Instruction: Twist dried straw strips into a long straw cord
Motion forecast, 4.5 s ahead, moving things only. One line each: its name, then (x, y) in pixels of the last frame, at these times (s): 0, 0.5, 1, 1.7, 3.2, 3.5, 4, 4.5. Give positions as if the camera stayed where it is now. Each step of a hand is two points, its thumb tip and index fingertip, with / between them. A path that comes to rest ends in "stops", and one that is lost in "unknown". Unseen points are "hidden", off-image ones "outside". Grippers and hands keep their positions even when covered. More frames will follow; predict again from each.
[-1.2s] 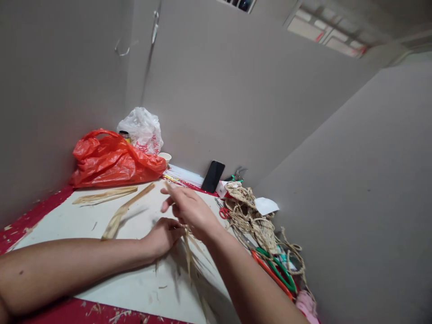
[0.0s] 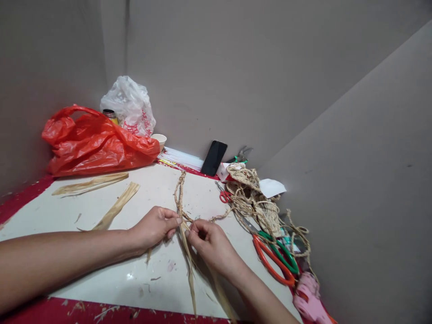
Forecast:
thin dried straw strip: (215, 283) (216, 277) (200, 266) (153, 278) (128, 257) (130, 262) hidden hidden
left hand: (186, 219)/(176, 233) (185, 219)/(178, 230) (186, 223)/(182, 234) (184, 221)/(181, 225) (181, 215)/(181, 224) (177, 223)/(182, 227) (175, 236)/(179, 233) (181, 223)/(184, 223)
right hand: (190, 233)/(196, 243) (184, 227)/(187, 229) (184, 231)/(182, 240) (178, 225)/(183, 245) (179, 219)/(185, 237) (178, 225)/(181, 238) (175, 222)/(186, 239) (180, 223)/(183, 236)

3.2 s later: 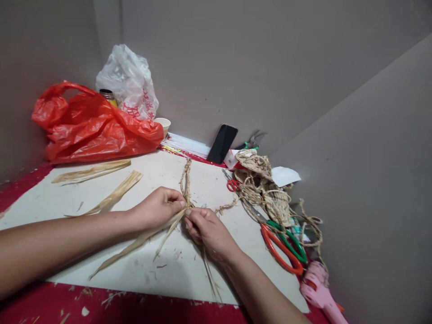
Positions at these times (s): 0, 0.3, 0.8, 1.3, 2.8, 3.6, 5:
left hand: (187, 205)/(187, 214) (183, 213)/(188, 217) (181, 226)/(185, 223) (187, 214)/(190, 213) (189, 220)/(183, 226) (193, 221)/(188, 225) (177, 238)/(177, 239)
right hand: (185, 209)/(191, 227) (184, 214)/(187, 228) (180, 212)/(193, 230) (186, 213)/(189, 227) (190, 221)/(193, 237) (178, 239)/(178, 246) (186, 214)/(197, 238)

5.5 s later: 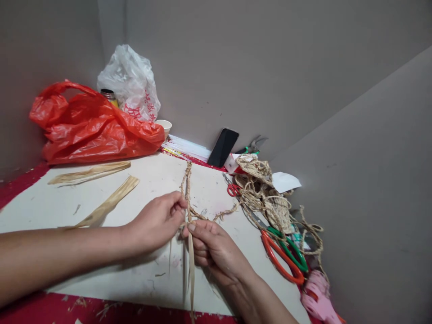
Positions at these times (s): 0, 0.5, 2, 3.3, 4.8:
wide dried straw strip: (110, 203) (110, 203) (131, 196) (171, 285) (168, 283)
left hand: (187, 218)/(188, 223) (190, 226)/(187, 239) unknown
right hand: (189, 223)/(190, 237) (187, 228)/(185, 242) (137, 174)/(136, 177) (174, 245)/(183, 257) (207, 287)/(209, 291)

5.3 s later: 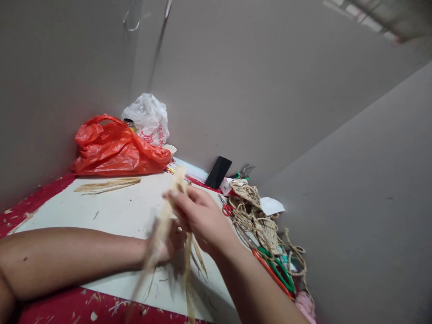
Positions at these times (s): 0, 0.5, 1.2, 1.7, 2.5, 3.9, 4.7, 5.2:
wide dried straw strip: (157, 238) (107, 198) stops
thin dried straw strip: (181, 184) (240, 276) (195, 240) (197, 239) (232, 290) hidden hidden hidden
right hand: (169, 195)/(168, 208) (215, 229)/(210, 226) (197, 241)/(196, 247) (193, 236)/(195, 236) (195, 234)/(195, 248) (203, 226)/(198, 230) (194, 231)/(192, 244) (191, 230)/(190, 248)

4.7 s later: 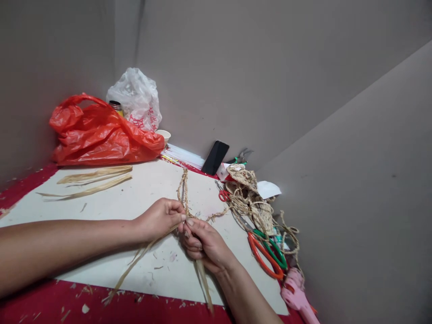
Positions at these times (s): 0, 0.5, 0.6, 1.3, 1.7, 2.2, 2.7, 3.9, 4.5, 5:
left hand: (189, 217)/(186, 223) (178, 221)/(180, 230) (178, 223)/(180, 232) (182, 235)/(187, 235) (187, 222)/(185, 230) (186, 226)/(183, 235) (186, 229)/(180, 234) (192, 229)/(183, 235) (181, 231)/(174, 239) (183, 297)/(165, 302)
right hand: (187, 219)/(185, 232) (184, 219)/(183, 236) (183, 219)/(182, 235) (183, 221)/(188, 241) (186, 220)/(183, 233) (185, 227)/(187, 243) (190, 232)/(194, 247) (185, 223)/(181, 243) (183, 225)/(184, 242) (184, 228)/(180, 240)

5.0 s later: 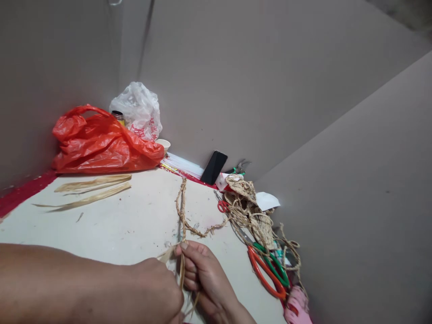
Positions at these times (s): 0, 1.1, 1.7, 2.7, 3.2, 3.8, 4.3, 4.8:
left hand: (180, 319)/outside (187, 244)/(186, 258) (184, 247)/(178, 253) (192, 246)/(186, 254) (188, 250)/(182, 257) (182, 246)/(180, 258) (156, 297)/(168, 286) (186, 236)/(185, 248)
right hand: (183, 241)/(178, 254) (187, 245)/(184, 260) (190, 248)/(195, 266) (205, 239)/(200, 252) (186, 240)/(190, 259) (185, 241)/(189, 260) (181, 243)/(183, 261) (189, 245)/(187, 254)

